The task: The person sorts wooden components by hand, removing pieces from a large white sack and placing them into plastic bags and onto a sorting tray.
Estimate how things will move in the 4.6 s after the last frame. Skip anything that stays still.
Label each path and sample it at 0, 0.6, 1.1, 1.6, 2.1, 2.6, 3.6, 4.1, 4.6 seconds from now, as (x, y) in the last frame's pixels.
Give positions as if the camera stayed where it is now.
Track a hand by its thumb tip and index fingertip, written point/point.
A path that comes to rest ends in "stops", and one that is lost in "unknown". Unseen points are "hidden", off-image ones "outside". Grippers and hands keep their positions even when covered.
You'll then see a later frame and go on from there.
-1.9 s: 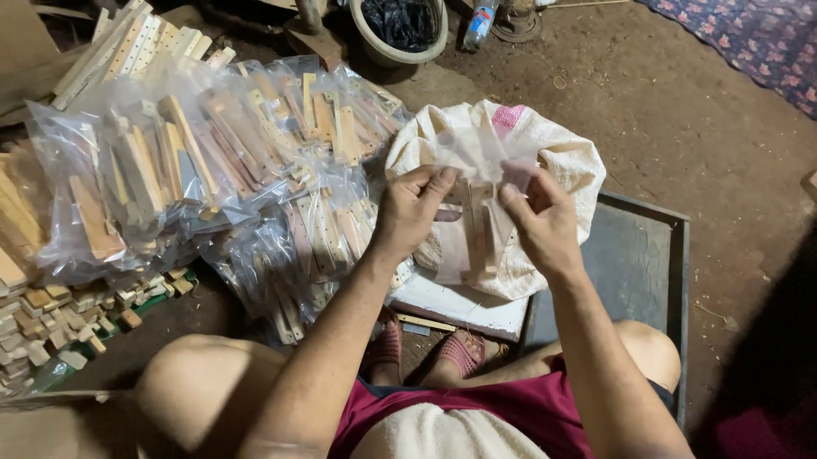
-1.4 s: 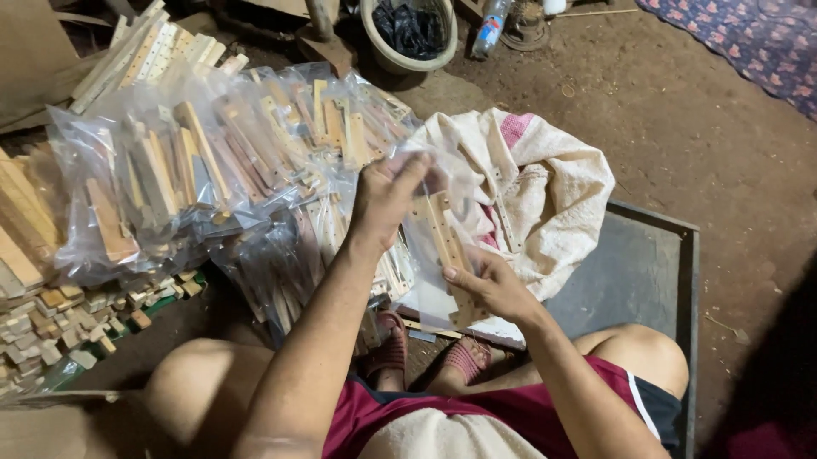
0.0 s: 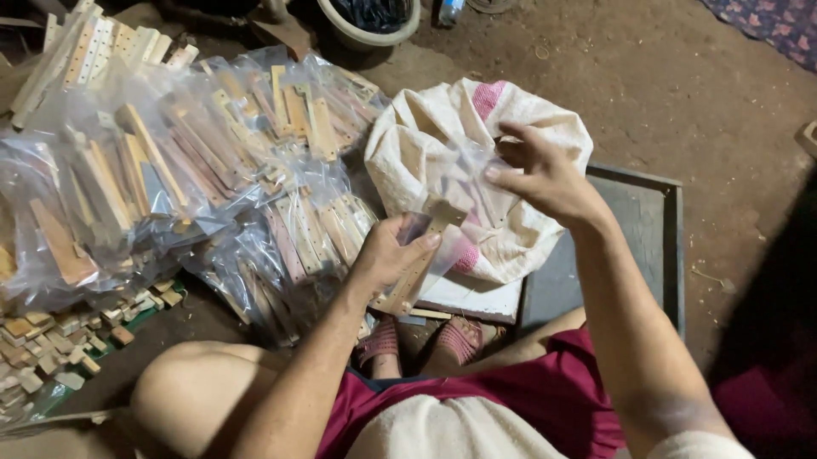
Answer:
clear bag with I-shaped wooden piece: (437, 232) (413, 184) (493, 145) (464, 161) (426, 170) (404, 219) (384, 236) (356, 207) (113, 172)
left hand: (438, 241)/(432, 233) (414, 172)/(407, 176) (449, 244)/(436, 231) (448, 262)/(436, 243) (447, 249)/(434, 243) (420, 216)/(405, 208) (362, 169)/(346, 162) (346, 195)/(343, 200) (156, 192)/(104, 199)
right hand: (488, 173)/(499, 130) (427, 234)/(435, 211) (447, 212)/(456, 220) (438, 218)/(446, 227) (435, 206)/(440, 222) (411, 246)/(418, 249) (398, 284)/(400, 282) (365, 281)/(366, 273) (155, 271)/(147, 216)

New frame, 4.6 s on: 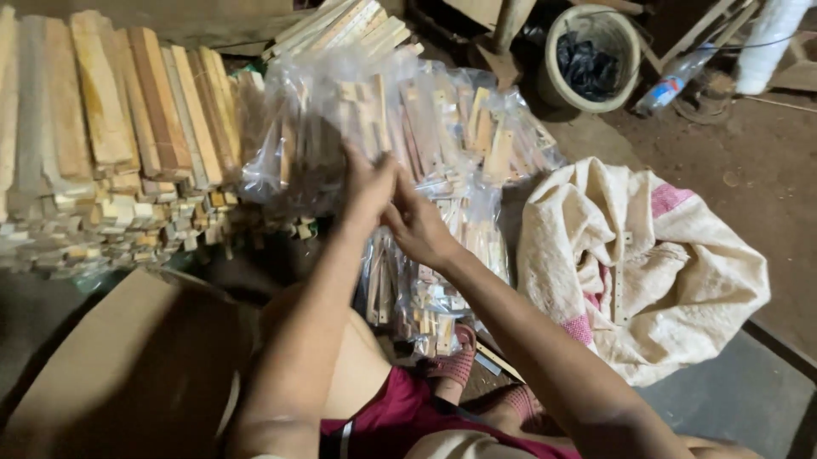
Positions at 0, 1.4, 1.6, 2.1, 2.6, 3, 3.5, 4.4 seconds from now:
clear bag with I-shaped wooden piece: (363, 121) (343, 121) (347, 112) (369, 109) (384, 111) (392, 121) (386, 117) (386, 117)
clear bag of tan wooden strips: hidden hidden hidden hidden hidden hidden (483, 244) (507, 194)
left hand: (390, 151)/(345, 137) (357, 136)/(338, 130) (360, 127)/(346, 130) (377, 147)/(367, 135) (397, 139)/(374, 126) (385, 149)/(366, 110) (448, 252)/(430, 241) (493, 204)/(491, 219)
right hand: (373, 210)/(385, 166) (359, 162)/(364, 181) (358, 175)/(368, 178) (388, 154)/(390, 165) (410, 153)/(406, 162) (464, 163)/(462, 161) (483, 232)/(488, 234) (476, 242)/(517, 202)

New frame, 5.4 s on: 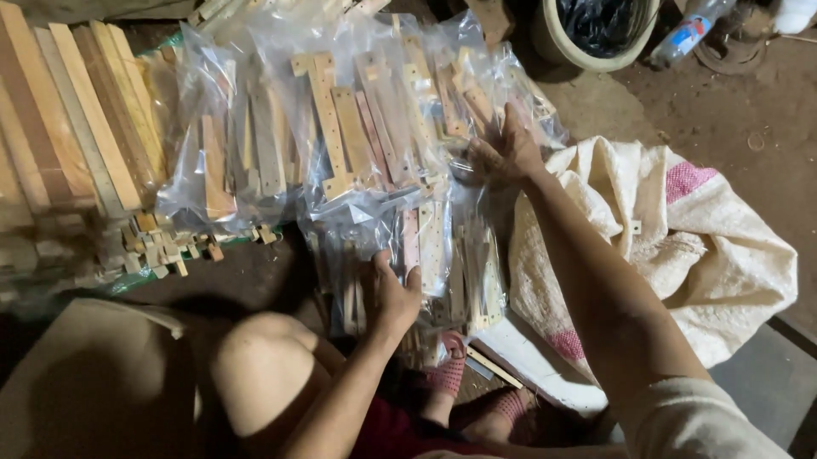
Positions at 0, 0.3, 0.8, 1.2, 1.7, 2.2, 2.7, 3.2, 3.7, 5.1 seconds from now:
clear bag of tan wooden strips: (480, 108) (488, 125) (481, 120) (481, 120) hidden hidden hidden hidden hidden hidden
clear bag of pale and grey wooden strips: (480, 270) (480, 270) (481, 253) (507, 100) (469, 86) (488, 125) (488, 125) (488, 125) hidden hidden
clear bag of pinkish wooden strips: (421, 240) (421, 240) (421, 240) (421, 240) (421, 240) (431, 244) (433, 253) (452, 277) (481, 103) (452, 130)
clear bag of light wooden pieces: hidden hidden hidden hidden hidden hidden hidden hidden (452, 306) (453, 281)
left hand: (418, 273)/(392, 257) (431, 282)/(402, 265) (430, 284)/(405, 268) (428, 274)/(408, 259) (426, 267)/(406, 251) (434, 276)/(404, 265) (427, 285)/(411, 276) (452, 346)/(450, 327) (472, 189)/(446, 160) (470, 322)/(445, 311)
right hand: (470, 148)/(507, 109) (495, 169)/(527, 144) (491, 275)/(495, 284) (504, 140)/(513, 150) (465, 103)/(477, 102) (452, 276)/(471, 270) (447, 284)/(453, 298) (434, 317)/(453, 302) (456, 155)/(486, 141) (447, 335)/(457, 330)

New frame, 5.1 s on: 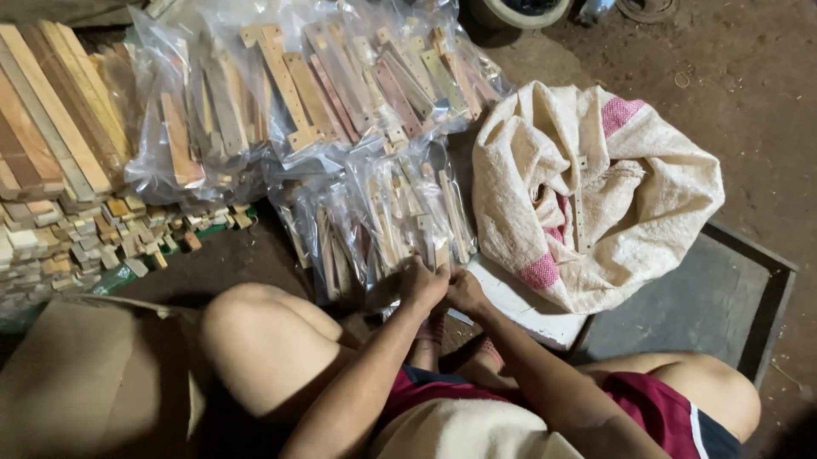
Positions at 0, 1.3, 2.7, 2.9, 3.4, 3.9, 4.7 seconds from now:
clear bag of light wooden pieces: (428, 236) (438, 53) stops
clear bag of drilled wooden strips: (389, 223) (389, 223) (370, 48) (384, 58) stops
clear bag of reddish and tan wooden pieces: hidden hidden (395, 254) (400, 255) (406, 256) (413, 167) (317, 17)
left hand: (448, 269)/(425, 266) (386, 221)/(376, 218) (376, 117)/(373, 109) (405, 213)/(399, 213) (400, 252)/(377, 247) (432, 169)/(404, 172) (328, 8)/outside
right hand: (430, 290)/(439, 286) (421, 89)/(429, 88) (376, 65)/(390, 40) (448, 140)/(448, 146) (409, 264)/(419, 274) (432, 176)/(441, 194) outside

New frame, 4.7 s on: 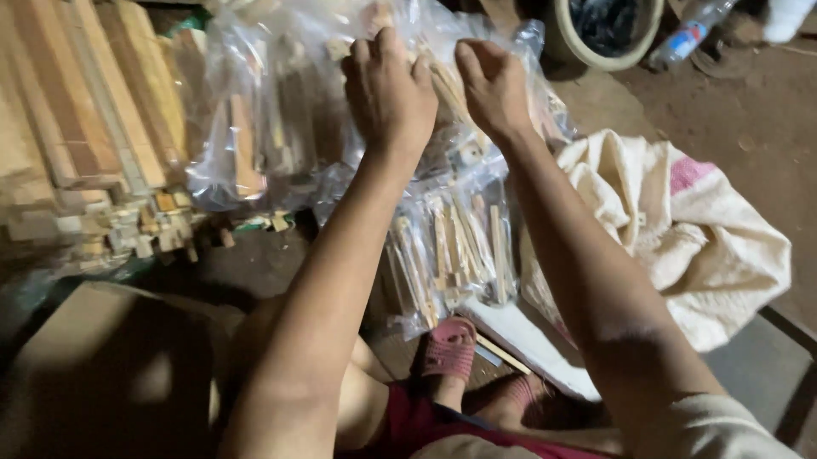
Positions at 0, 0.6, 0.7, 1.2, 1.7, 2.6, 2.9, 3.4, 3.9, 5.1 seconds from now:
clear bag of reddish and tan wooden pieces: (406, 64) (408, 99) (408, 99) (408, 99) (408, 99) hidden hidden hidden hidden hidden
bunch of bags of thin wooden sticks: (467, 240) (467, 239) (465, 237) (473, 259) (491, 273) (354, 66) (364, 109) (364, 109) (364, 109) hidden
bunch of bags of wooden slats: hidden hidden hidden hidden hidden (446, 253) (446, 253) (448, 245) (449, 245) (358, 49)
left hand: (425, 64)/(397, 45) (477, 265)/(435, 251) (476, 261)/(432, 255) (480, 278)/(436, 269) (499, 316)/(451, 287) (336, 88)/(316, 83) (319, 125)/(297, 102) (454, 278)/(430, 275) (489, 269)/(465, 275) (348, 75)/(311, 52)
right hand: (457, 50)/(458, 54) (479, 270)/(510, 264) (478, 269)/(509, 265) (482, 281)/(492, 292) (486, 330)/(499, 320) (382, 105)/(392, 91) (441, 111)/(442, 95) (451, 275)/(481, 261) (457, 261)/(472, 264) (371, 92)/(387, 84)

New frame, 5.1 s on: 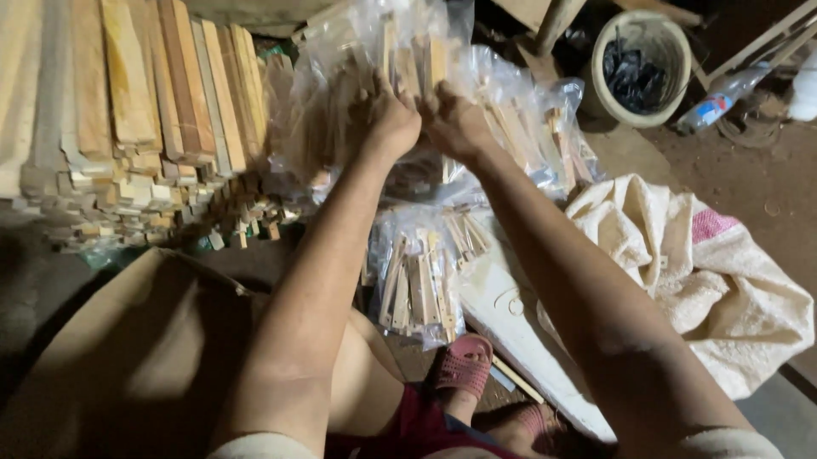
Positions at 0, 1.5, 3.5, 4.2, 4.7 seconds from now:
bunch of bags of wooden slats: (411, 74) (416, 111) stops
bunch of bags of drilled wooden bars: (416, 283) (431, 294) hidden (396, 159) hidden
large white sack with pink stripe: (682, 283) (682, 283) (713, 324) (780, 343) (751, 333)
pale wooden strip with holes: (656, 280) (656, 280) hidden (695, 329) hidden
left hand: (405, 93)/(374, 70) (438, 280)/(422, 292) unknown
right hand: (426, 107)/(440, 103) (430, 303)/(448, 305) (616, 376)/(613, 371) (661, 368)/(662, 368) (650, 403)/(670, 395)

